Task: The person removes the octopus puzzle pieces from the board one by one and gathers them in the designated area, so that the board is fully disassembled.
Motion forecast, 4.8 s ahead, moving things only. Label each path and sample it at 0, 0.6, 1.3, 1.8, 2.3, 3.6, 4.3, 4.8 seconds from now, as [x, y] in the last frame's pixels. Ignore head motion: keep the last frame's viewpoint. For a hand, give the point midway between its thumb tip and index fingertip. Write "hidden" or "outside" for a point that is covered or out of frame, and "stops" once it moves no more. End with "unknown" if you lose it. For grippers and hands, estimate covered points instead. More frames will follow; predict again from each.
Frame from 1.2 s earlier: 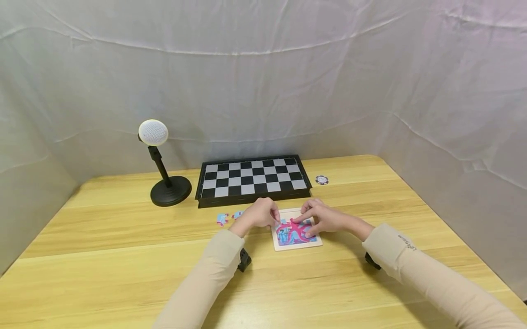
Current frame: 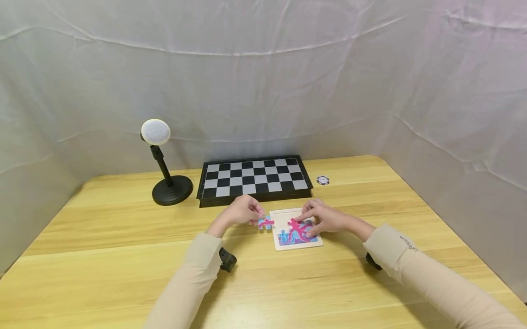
blue puzzle piece with pink tentacle: [265, 223] [247, 223] [230, 228] [224, 232] stops
left hand: [264, 217] [246, 218] [228, 222] [223, 225] [222, 227] [248, 216] [272, 217] [288, 219]

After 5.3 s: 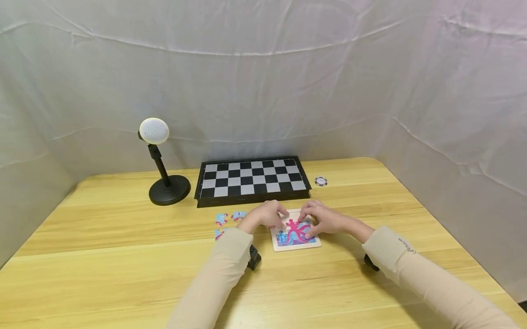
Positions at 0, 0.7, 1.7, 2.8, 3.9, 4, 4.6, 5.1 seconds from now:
mostly pink octopus puzzle piece: [293, 227] [293, 227] [294, 224] [291, 223] [268, 222] [266, 223] [251, 223] [242, 226]
left hand: [289, 222] [290, 222] [291, 219] [290, 217] [267, 216] [265, 216] [250, 216] [241, 219]

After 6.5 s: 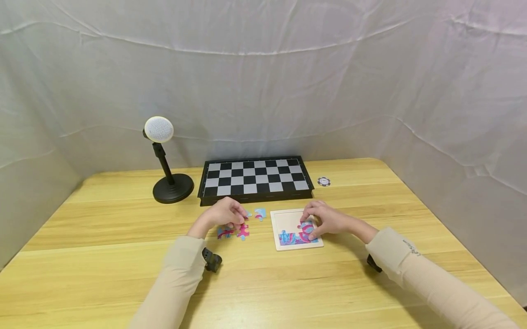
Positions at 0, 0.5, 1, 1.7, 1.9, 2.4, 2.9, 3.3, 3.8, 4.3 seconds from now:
left hand: [246, 220] [261, 220] [283, 220] [298, 221] [300, 222] [302, 224] [303, 222] [304, 221] [304, 221] [298, 220]

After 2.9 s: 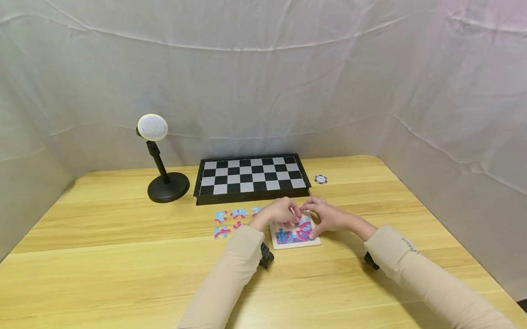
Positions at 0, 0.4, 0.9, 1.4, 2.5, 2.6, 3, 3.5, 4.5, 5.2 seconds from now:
blue puzzle piece with pink arc: [304, 224] [305, 223] [304, 223] [298, 222] [268, 222] [266, 221] [258, 223] [257, 227] stops
left hand: [300, 221] [302, 220] [301, 220] [295, 219] [266, 217] [263, 217] [257, 218] [255, 222] [259, 221] [275, 224]

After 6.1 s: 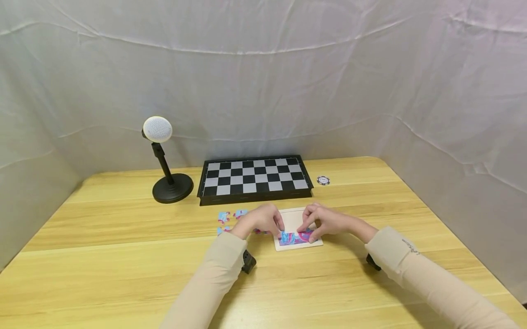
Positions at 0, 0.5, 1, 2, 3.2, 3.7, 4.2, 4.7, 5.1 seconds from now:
blue and purple corner puzzle piece: [285, 239] [285, 238] [285, 237] [271, 235] [236, 239] [227, 246] stops
left hand: [282, 234] [283, 233] [283, 231] [270, 226] [235, 232] [227, 237] [225, 239] [229, 235] [243, 232]

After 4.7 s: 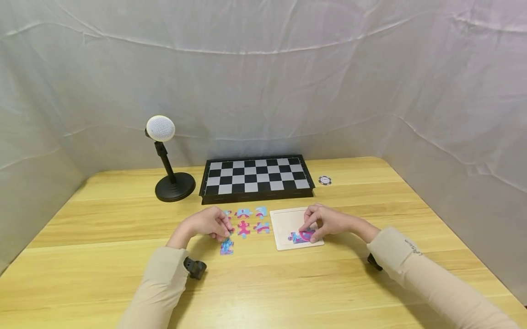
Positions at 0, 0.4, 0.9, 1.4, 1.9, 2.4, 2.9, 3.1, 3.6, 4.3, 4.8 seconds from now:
left hand: [231, 233] [245, 231] [256, 229] [265, 229] [283, 228] [291, 230] [292, 234] [293, 233] [294, 231] [295, 229] [288, 227]

